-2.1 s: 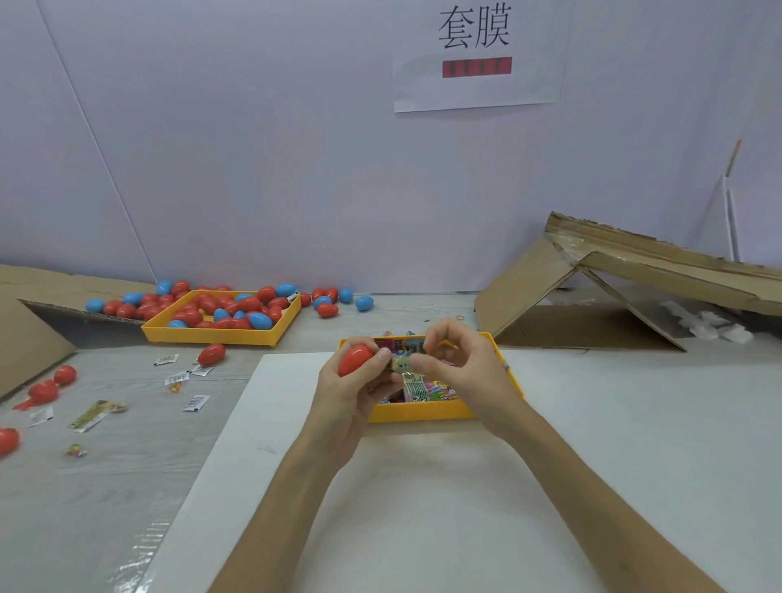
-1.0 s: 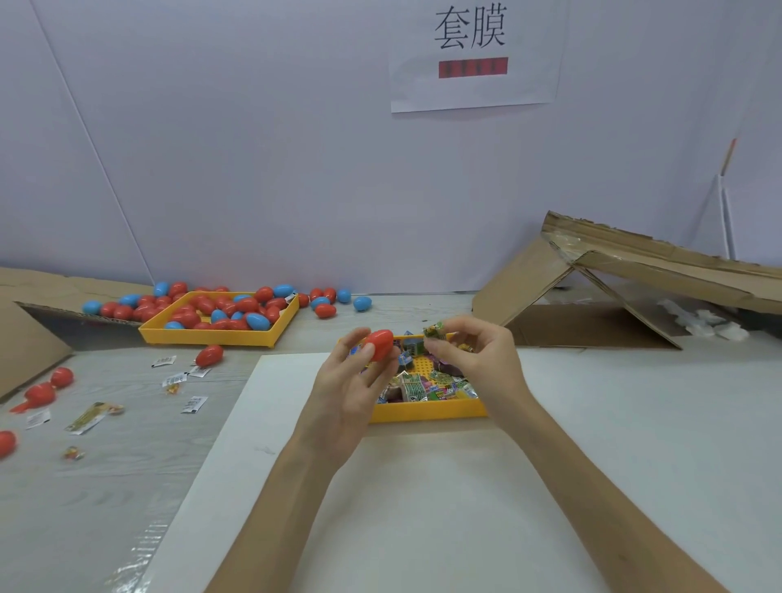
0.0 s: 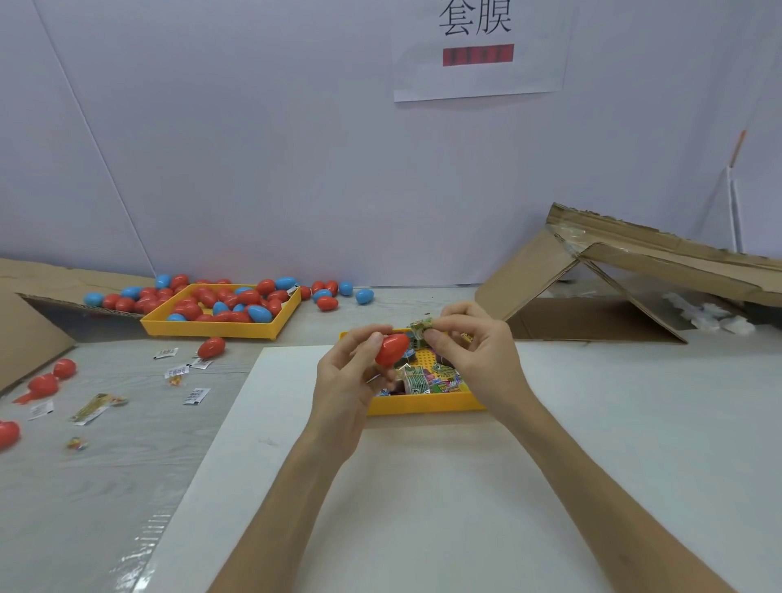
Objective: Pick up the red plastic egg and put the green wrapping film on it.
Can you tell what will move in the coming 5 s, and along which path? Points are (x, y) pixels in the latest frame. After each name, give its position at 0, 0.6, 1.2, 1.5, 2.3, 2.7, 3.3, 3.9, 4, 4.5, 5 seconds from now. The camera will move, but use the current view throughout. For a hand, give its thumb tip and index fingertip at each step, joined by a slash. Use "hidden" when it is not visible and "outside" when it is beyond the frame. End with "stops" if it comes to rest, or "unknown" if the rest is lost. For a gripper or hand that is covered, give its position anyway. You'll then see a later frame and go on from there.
green wrapping film: (422, 329) (417, 334) (413, 337) (412, 339) (414, 337) (414, 336) (414, 335) (411, 338) (409, 339) (405, 344) (416, 334)
left hand: (382, 336)/(396, 328) (399, 343)/(404, 327) (391, 337)/(394, 322) (393, 339)/(395, 323) (398, 341)/(398, 324) (401, 344)/(399, 326) (404, 344)/(401, 329) (401, 345)/(398, 333) (396, 340)/(397, 334) (386, 341)/(395, 331) (392, 337)/(394, 316)
right hand: (424, 334)/(424, 328) (425, 338)/(420, 338) (430, 341)/(416, 331) (423, 345)/(419, 336) (428, 336)/(418, 326) (429, 336)/(418, 323) (431, 334)/(419, 321) (427, 337)/(414, 325) (426, 340)/(412, 331) (420, 346)/(410, 341) (433, 333)/(421, 321)

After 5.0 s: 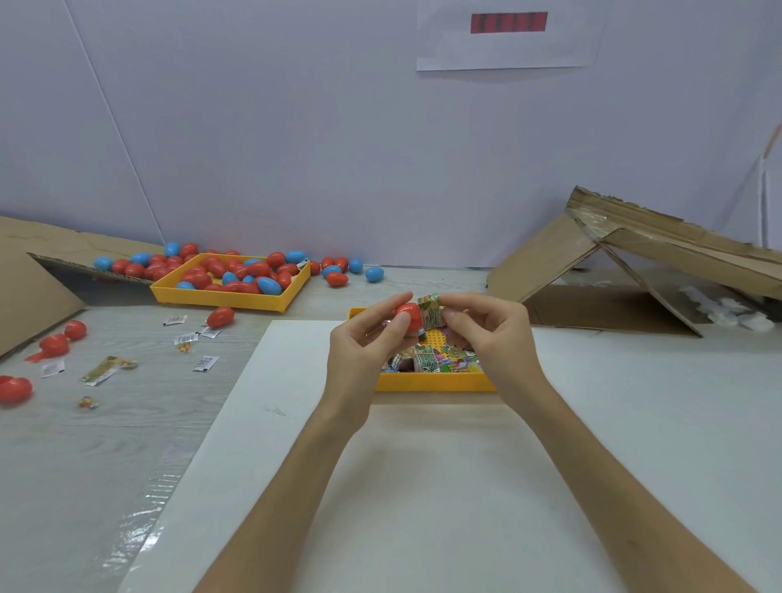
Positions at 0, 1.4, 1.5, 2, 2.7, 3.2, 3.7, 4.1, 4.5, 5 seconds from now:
green wrapping film: (430, 312) (425, 315) (425, 315) (427, 315) (416, 314) (411, 306) (411, 312) stops
left hand: (406, 313)/(409, 292) (416, 320)/(410, 298) (416, 320)/(409, 298) (421, 319)/(411, 298) (401, 314)/(401, 298) (392, 309)/(412, 296) (400, 318)/(416, 303) (403, 320)/(418, 303) (400, 317)/(410, 298) (408, 315)/(418, 294)
right hand: (448, 311)/(437, 298) (430, 316)/(431, 311) (429, 317)/(431, 313) (426, 317)/(432, 314) (435, 310)/(426, 307) (416, 319)/(418, 297) stops

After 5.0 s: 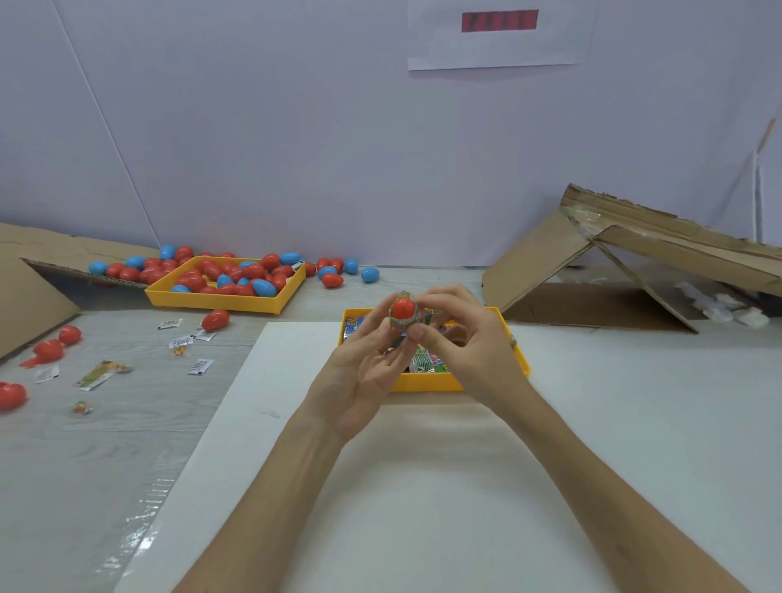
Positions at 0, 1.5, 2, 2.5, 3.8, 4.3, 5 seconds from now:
red plastic egg: (403, 312) (399, 321) (399, 317) (412, 318) (414, 318) (411, 316) (420, 316)
left hand: (400, 315)/(410, 294) (392, 301)/(416, 294) (382, 298)/(423, 310) (395, 314)/(403, 300) (402, 323)/(402, 300) (399, 322)/(402, 306) (405, 325)/(412, 318)
right hand: (408, 320)/(407, 296) (411, 316)/(407, 304) (402, 329)/(400, 299) (411, 334)/(409, 297) (425, 315)/(421, 302) (421, 310)/(421, 300) (412, 330)/(413, 296)

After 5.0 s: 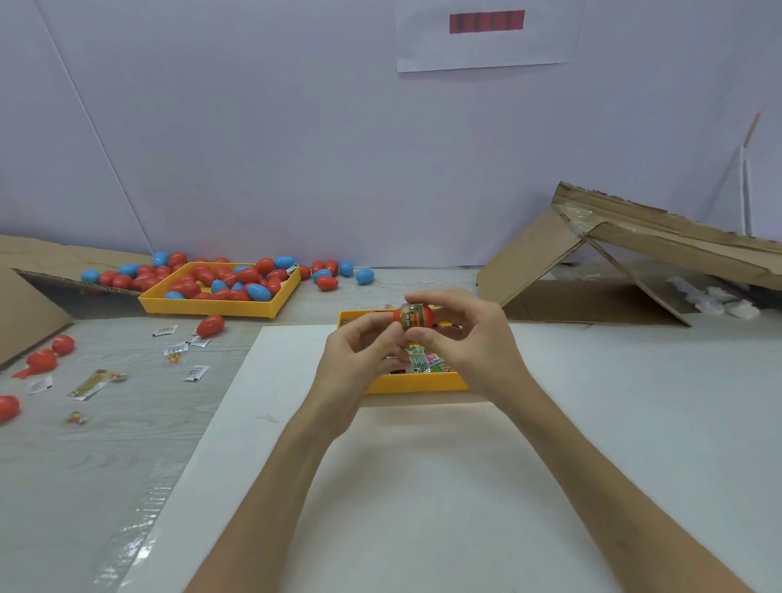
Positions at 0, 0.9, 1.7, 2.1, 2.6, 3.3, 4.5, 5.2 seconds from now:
red plastic egg: (414, 317) (413, 333) (413, 323) (410, 315) (408, 321) (402, 326) (400, 336) (397, 330)
green wrapping film: (413, 317) (415, 336) (413, 323) (406, 319) (404, 324) stops
left hand: (400, 326)/(407, 319) (401, 339)/(398, 343) (397, 318)/(403, 327) (400, 321)/(404, 305) (398, 322)/(413, 315) (392, 315)/(405, 312) (415, 337)/(402, 320) (410, 338)/(405, 305)
right hand: (407, 331)/(407, 297) (411, 337)/(406, 320) (408, 340)/(410, 306) (416, 320)/(415, 303) (406, 333)/(406, 309) (403, 339)/(402, 308) (404, 323)/(409, 321) (412, 325)/(412, 321)

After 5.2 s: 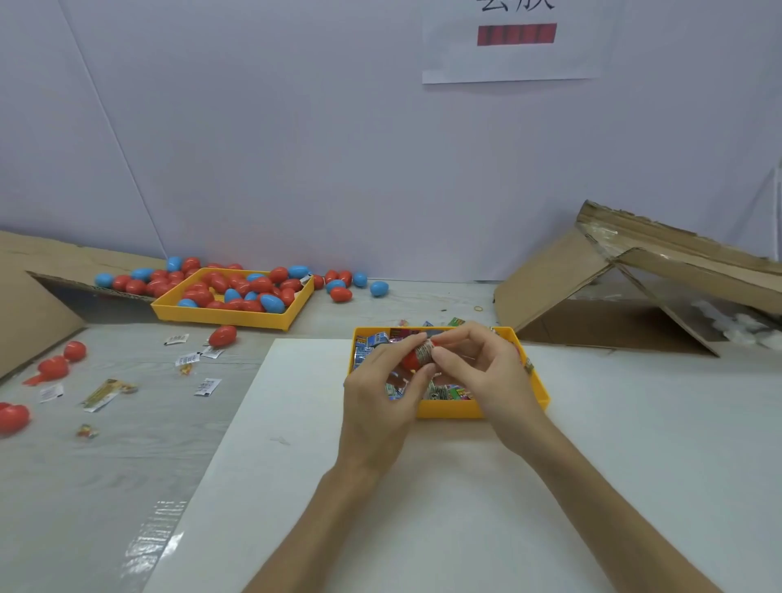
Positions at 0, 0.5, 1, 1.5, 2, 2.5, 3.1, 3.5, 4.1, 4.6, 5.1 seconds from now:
red plastic egg: (418, 356) (432, 344) (428, 345) (430, 345) (432, 347) (429, 346) (427, 346) (429, 350) (432, 351) (430, 346) (459, 300)
green wrapping film: (424, 353) (432, 344) (433, 343) (430, 346) (431, 346) (429, 346) (430, 345) (433, 351) (432, 351) (430, 346) (461, 303)
left hand: (431, 365)/(427, 331) (416, 352)/(416, 338) (423, 357)/(417, 332) (418, 347)/(415, 331) (436, 354)/(426, 332) (422, 349)/(421, 327) (413, 343)/(422, 327) (416, 346)/(421, 331) (420, 352)/(427, 329) (419, 349)/(420, 324) (373, 338)/(391, 336)
right hand: (433, 351)/(434, 347) (441, 351)/(445, 336) (439, 345)/(440, 338) (436, 348)/(441, 340) (426, 353)/(442, 335) (438, 340)/(440, 335) (434, 348)/(433, 326) (435, 353)/(431, 333) (423, 363)/(429, 337) (433, 349)/(434, 331) (468, 298)/(456, 298)

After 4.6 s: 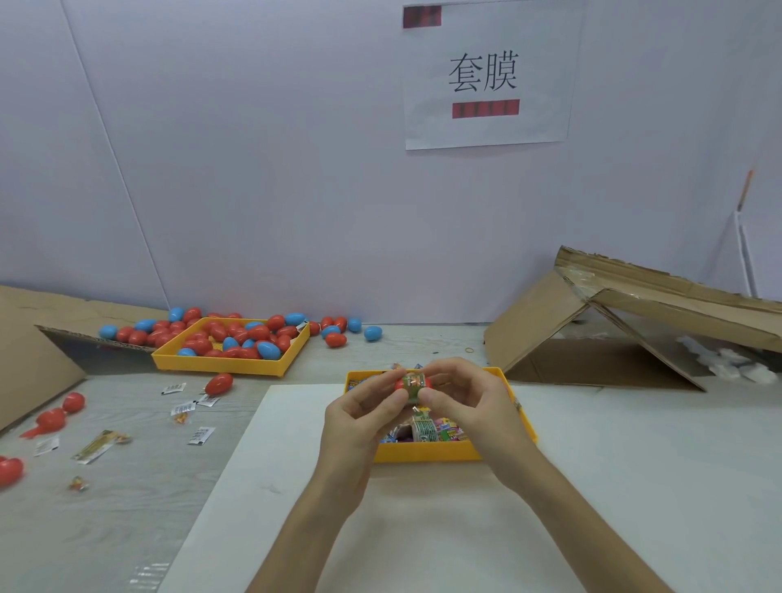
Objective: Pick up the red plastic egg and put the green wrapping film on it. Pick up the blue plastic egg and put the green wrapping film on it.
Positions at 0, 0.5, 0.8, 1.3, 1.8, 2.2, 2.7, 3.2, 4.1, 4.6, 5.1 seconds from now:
red plastic egg: (413, 386) (443, 343) (635, 281) hidden hidden hidden hidden hidden hidden hidden hidden
green wrapping film: (413, 386) (445, 345) (636, 282) hidden hidden hidden hidden hidden hidden hidden hidden
blue plastic egg: (266, 350) (266, 350) (266, 350) (266, 350) (266, 350) (275, 350) (329, 346) (396, 411) (406, 424) (406, 423) (415, 427)
green wrapping film: (423, 428) (423, 428) (423, 428) (423, 428) (423, 428) (422, 426) (425, 426) (422, 424) (429, 423) (428, 422) (434, 417)
left hand: (404, 390)/(406, 366) (361, 381)/(379, 378) (362, 380)/(382, 382) (388, 412)/(400, 409) (364, 387)/(375, 385) (268, 341)/(273, 334) (334, 350)/(327, 335) (406, 411)/(410, 407) (418, 425)/(421, 420) (418, 424)/(422, 418) (425, 429)/(428, 423)
right hand: (418, 391)/(419, 372) (452, 340)/(442, 341) (509, 316)/(500, 311) (476, 383)/(462, 385) (422, 420)/(410, 408) (419, 422)/(413, 400) (425, 408)/(418, 409) (425, 424)/(429, 422) (429, 414)/(430, 423) (420, 424)/(423, 427) (436, 406)/(437, 418)

